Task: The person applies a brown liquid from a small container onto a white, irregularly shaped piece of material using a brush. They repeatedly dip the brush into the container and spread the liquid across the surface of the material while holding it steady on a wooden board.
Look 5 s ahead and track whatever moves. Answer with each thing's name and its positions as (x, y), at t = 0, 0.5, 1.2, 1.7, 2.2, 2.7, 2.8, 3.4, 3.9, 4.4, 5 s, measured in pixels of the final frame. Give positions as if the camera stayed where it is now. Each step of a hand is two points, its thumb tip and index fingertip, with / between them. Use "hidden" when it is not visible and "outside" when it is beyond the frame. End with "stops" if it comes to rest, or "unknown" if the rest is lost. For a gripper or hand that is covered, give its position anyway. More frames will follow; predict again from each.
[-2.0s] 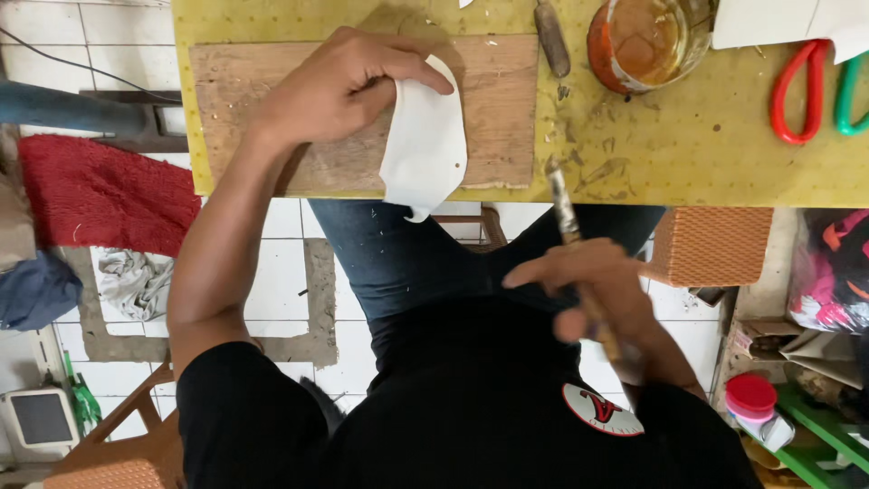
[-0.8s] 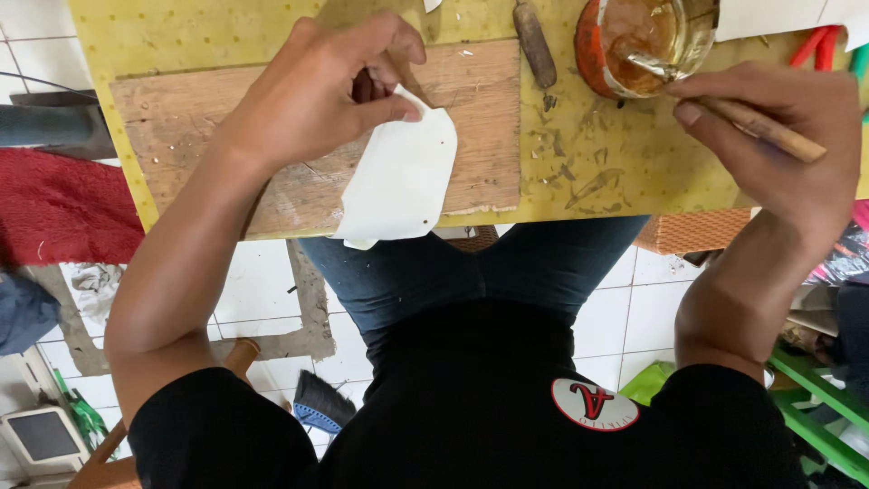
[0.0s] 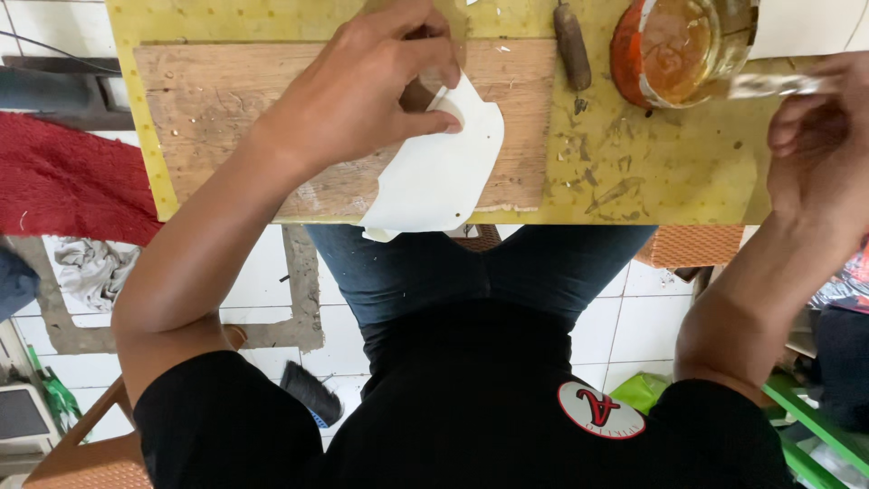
white shaped piece of material: (441, 160) (447, 157) (449, 158) (448, 157) (448, 158) (449, 157) (450, 157) (449, 157) (441, 157) (443, 150) (449, 140)
wooden-handled brush: (808, 84) (720, 108) (578, 71) (590, 70) (572, 58) (588, 52) (580, 64) (603, 73) (773, 71) (772, 113) (560, 96)
left hand: (455, 129)/(444, 89) (454, 138)/(449, 100) (454, 138)/(435, 94) (454, 139)/(432, 99) (453, 139)/(434, 101) (454, 140)/(433, 101) (454, 140)/(433, 101) (455, 139)/(431, 103) (394, 124)/(428, 130) (471, 215)/(452, 143) (471, 189)/(451, 124)
right hand: (845, 66)/(819, 82) (688, 102)/(684, 99) (510, 74)/(512, 69) (524, 74)/(528, 74) (511, 59)/(517, 53) (514, 62)/(521, 60) (516, 64)/(520, 63) (527, 81)/(532, 76) (735, 59)/(732, 55) (812, 73)/(810, 69) (503, 89)/(499, 85)

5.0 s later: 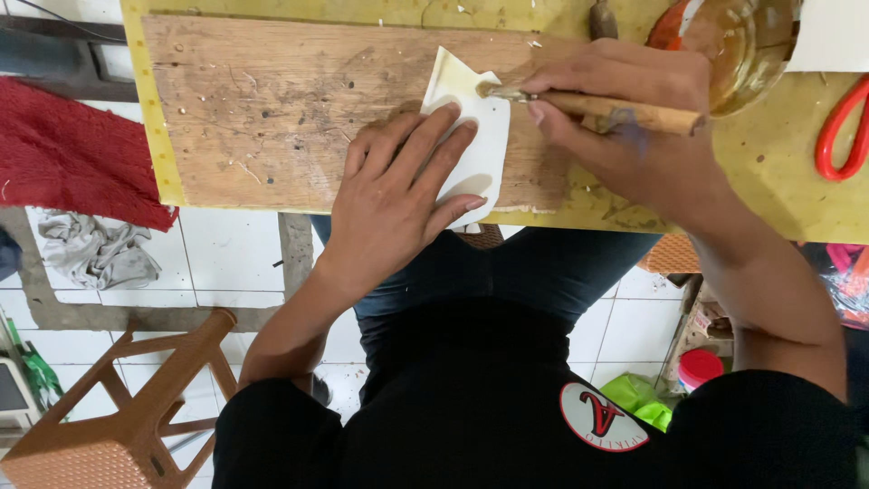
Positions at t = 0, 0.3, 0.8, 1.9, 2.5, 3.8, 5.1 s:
white shaped piece of material: (467, 141) (467, 140) (469, 140) (469, 142) (456, 133) (453, 122) (454, 118)
wooden-handled brush: (592, 106) (599, 97) (629, 75) (644, 109) (790, 107) (741, 111) (603, 80)
left hand: (487, 194)/(470, 125) (452, 162)/(470, 124) (457, 165)/(473, 125) (459, 165)/(472, 125) (465, 169)/(475, 127) (463, 160)/(466, 124) (466, 162)/(459, 124)
right hand: (531, 94)/(529, 89) (536, 80)/(534, 80) (550, 67)/(551, 68) (552, 107)/(551, 107) (759, 94)/(761, 82) (757, 85)/(738, 97) (535, 90)/(537, 82)

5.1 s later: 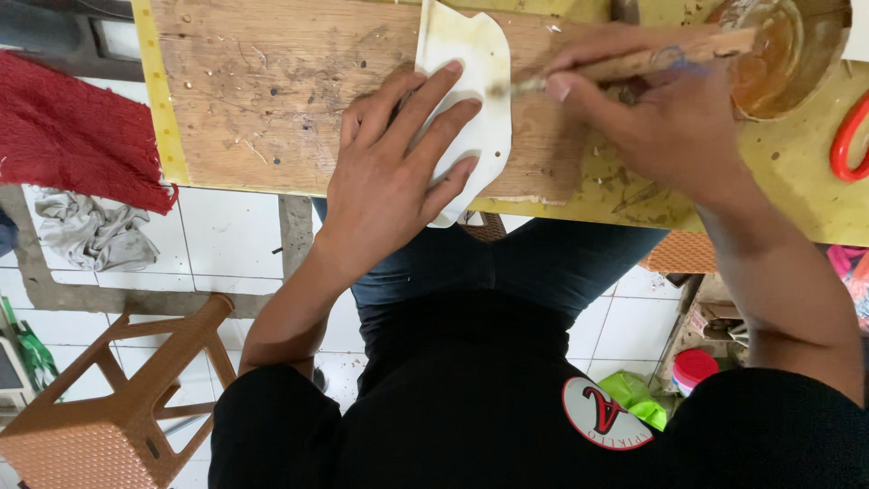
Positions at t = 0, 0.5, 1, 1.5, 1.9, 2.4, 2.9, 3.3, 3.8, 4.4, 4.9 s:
wooden-handled brush: (622, 67) (645, 39) (635, 86) (619, 97) (827, 55) (828, 88) (800, 134) (636, 129) (644, 116) (643, 93) (630, 76)
left hand: (476, 149)/(472, 109) (478, 150)/(473, 108) (478, 150)/(473, 108) (479, 150)/(469, 104) (488, 146)/(469, 91) (480, 153)/(478, 118) (493, 162)/(473, 130) (500, 160)/(478, 121) stops
right hand: (551, 76)/(553, 68) (562, 47)/(568, 42) (554, 99)/(557, 103) (546, 116)/(542, 102) (849, 76)/(840, 86) outside (854, 101)/(837, 119) (564, 121)/(568, 114) (562, 113)/(556, 115) (569, 76)/(572, 75) (565, 53)/(569, 58)

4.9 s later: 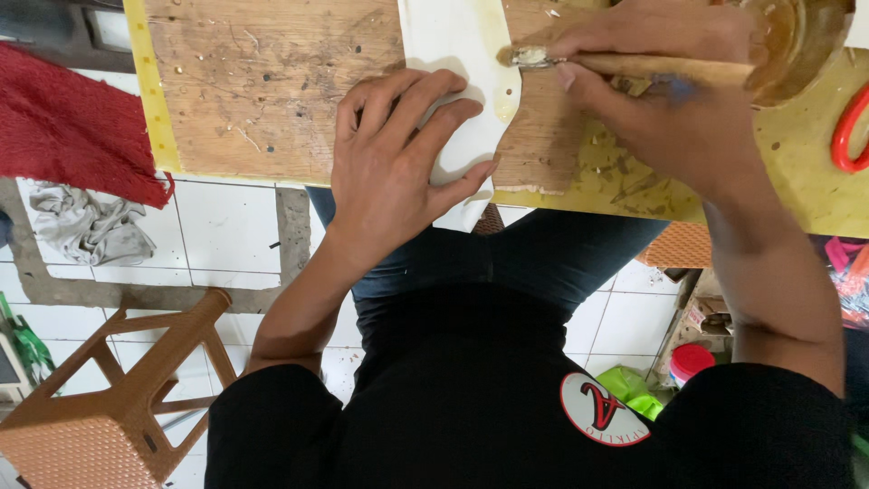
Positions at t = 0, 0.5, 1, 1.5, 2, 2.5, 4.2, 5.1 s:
white shaped piece of material: (464, 79) (463, 80) (465, 80) (465, 79) (463, 80) (464, 80) (426, 61) (414, 65)
wooden-handled brush: (629, 65) (641, 62) (663, 100) (662, 67) (641, 45) (650, 23) (841, 61) (586, 65)
left hand: (496, 149)/(473, 109) (495, 150)/(472, 107) (497, 150)/(474, 111) (497, 152)/(476, 112) (495, 151)/(474, 112) (496, 152)/(475, 111) (488, 165)/(448, 115) (482, 169)/(422, 87)
right hand: (563, 42)/(567, 47) (551, 66)/(551, 60) (565, 91)/(572, 86) (570, 70)/(571, 68) (563, 51)/(567, 47) (562, 39)/(561, 38) outside (511, 57)/(513, 67)

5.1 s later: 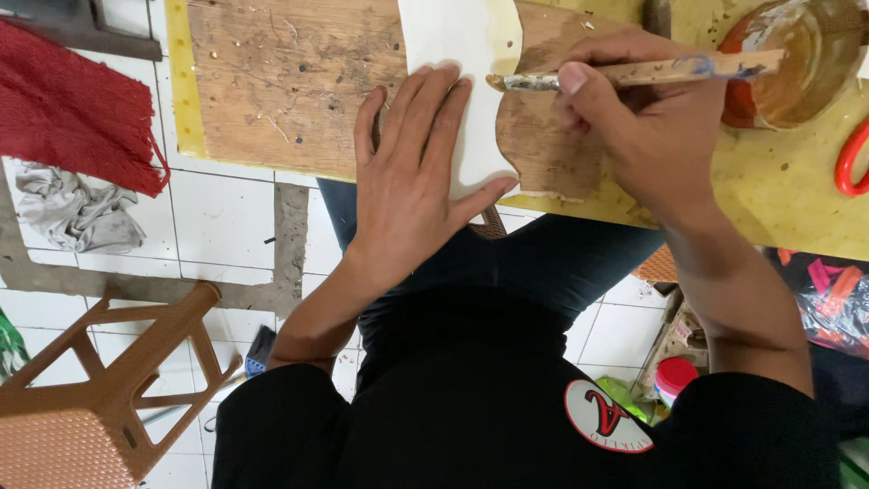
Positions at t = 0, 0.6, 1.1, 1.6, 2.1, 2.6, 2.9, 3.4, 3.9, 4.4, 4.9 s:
wooden-handled brush: (635, 73) (649, 79) (630, 87) (614, 105) (632, 96) (621, 118) (647, 72) (611, 83) (739, 41) (861, 106) (829, 121)
left hand: (519, 169)/(467, 85) (521, 170)/(466, 83) (521, 172)/(466, 83) (525, 176)/(467, 82) (527, 182)/(469, 82) (527, 183)/(468, 81) (526, 183)/(466, 82) (524, 183)/(468, 81) (520, 187)/(472, 81) (515, 174)/(487, 93) (508, 212)/(497, 173)
right hand: (562, 61)/(560, 71) (574, 59)/(575, 65) (547, 97)/(547, 93) (538, 108)/(531, 108) (548, 101)/(542, 95) (538, 152)/(531, 147) (581, 41)/(584, 53) (535, 75)/(529, 82) (680, 20)/(699, 16) (836, 97)/(825, 110) unknown

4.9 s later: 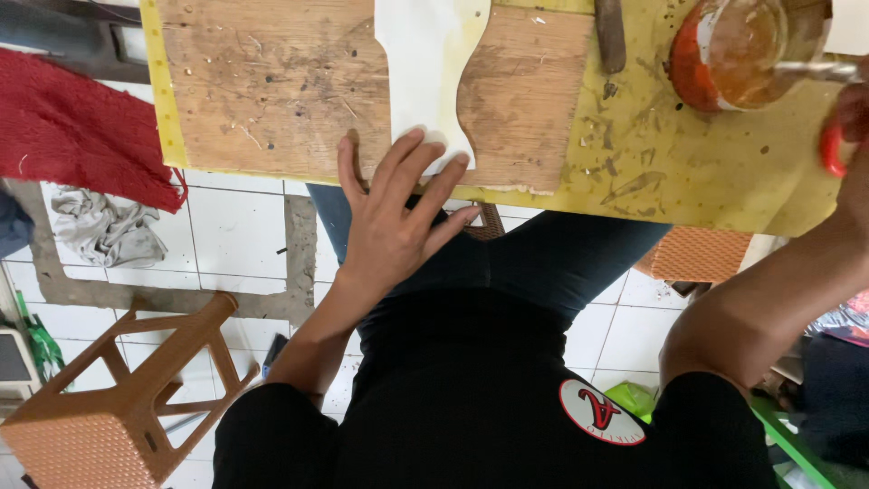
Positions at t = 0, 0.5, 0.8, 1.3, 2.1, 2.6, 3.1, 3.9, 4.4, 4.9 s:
wooden-handled brush: (806, 88) (761, 107) (577, 121) (580, 99) (568, 118) (560, 160) (587, 156) (606, 169) hidden hidden
left hand: (480, 199)/(463, 160) (484, 209)/(471, 156) (471, 203)/(473, 158) (466, 207)/(470, 163) (465, 214)/(469, 166) (459, 215)/(459, 174) (451, 213)/(448, 163) (452, 211)/(447, 166) (474, 215)/(463, 162) (466, 213)/(453, 168)

